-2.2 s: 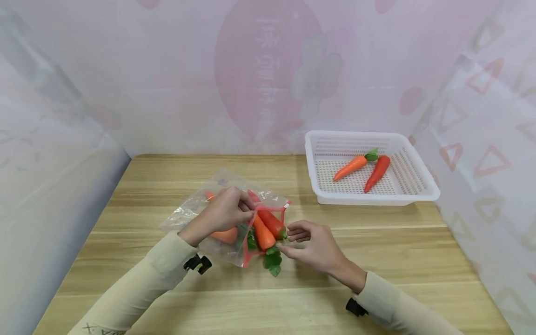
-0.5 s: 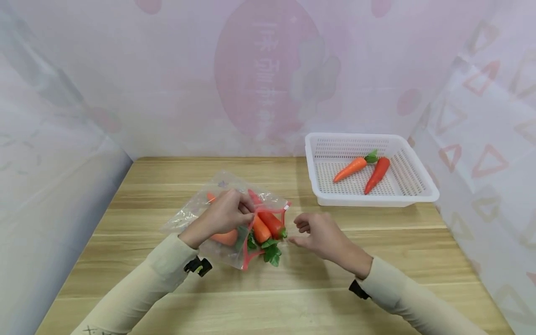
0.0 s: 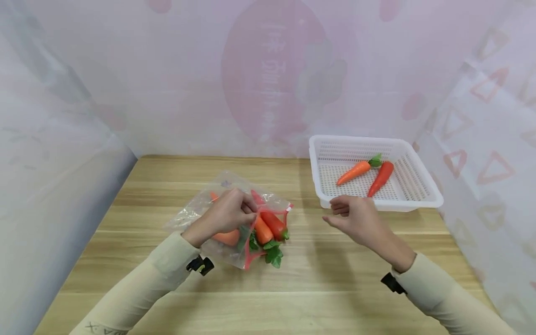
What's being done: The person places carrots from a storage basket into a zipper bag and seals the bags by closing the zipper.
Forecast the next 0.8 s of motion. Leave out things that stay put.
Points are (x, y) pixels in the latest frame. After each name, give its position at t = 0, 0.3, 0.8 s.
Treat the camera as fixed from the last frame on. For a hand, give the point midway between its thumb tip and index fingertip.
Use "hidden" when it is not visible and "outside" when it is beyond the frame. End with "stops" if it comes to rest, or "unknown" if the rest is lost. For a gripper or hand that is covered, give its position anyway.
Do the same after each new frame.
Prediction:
right hand: (320, 212) (337, 197) (357, 184)

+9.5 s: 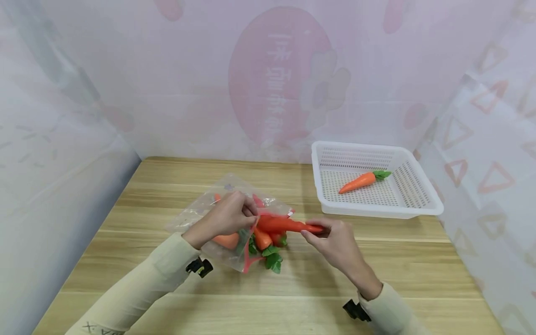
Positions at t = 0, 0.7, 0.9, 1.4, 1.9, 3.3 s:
red chili pepper: (285, 225) (275, 228) (271, 227) stops
right hand: (296, 230) (277, 237) (272, 236) (265, 233) (263, 235) (316, 200)

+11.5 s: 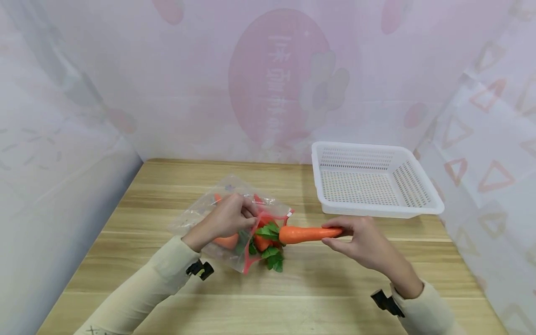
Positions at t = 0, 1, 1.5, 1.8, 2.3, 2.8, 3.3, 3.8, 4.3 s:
orange carrot with green leaves: (306, 234) (285, 232) (279, 231) (276, 229) (272, 229) (269, 231) (270, 233) (266, 230) (264, 229)
right hand: (315, 236) (291, 243) (281, 242) (280, 240) (271, 237) (271, 241) (280, 247) (271, 240) (268, 240)

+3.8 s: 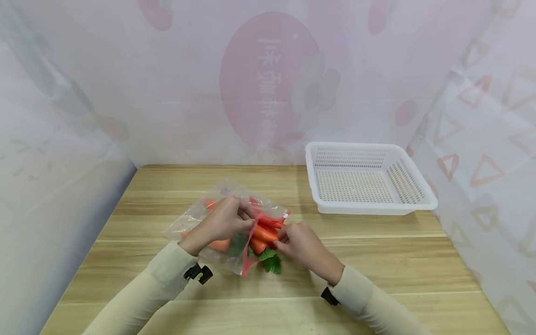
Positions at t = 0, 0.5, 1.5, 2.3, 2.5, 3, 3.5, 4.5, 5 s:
red chili pepper: (266, 221) (266, 221) (266, 221) (266, 221) (266, 221) (266, 221) (266, 221) (250, 218) (249, 219)
orange carrot with green leaves: (261, 233) (259, 232) (252, 231) (252, 231) (252, 231) (252, 231) (252, 231) (243, 226) (240, 225)
orange carrot with green leaves: (257, 245) (257, 245) (257, 245) (257, 245) (257, 245) (257, 245) (257, 245) (250, 244) (244, 239)
orange carrot with green leaves: (218, 245) (218, 245) (218, 245) (218, 245) (218, 245) (218, 245) (218, 245) (206, 230) (205, 225)
left hand: (249, 223) (250, 223) (248, 224) (249, 229) (243, 232) (227, 261) (230, 273) (221, 263) (205, 253)
right hand: (268, 242) (265, 242) (282, 215) (281, 214) (281, 214) (281, 215) (280, 215) (282, 218) (286, 218)

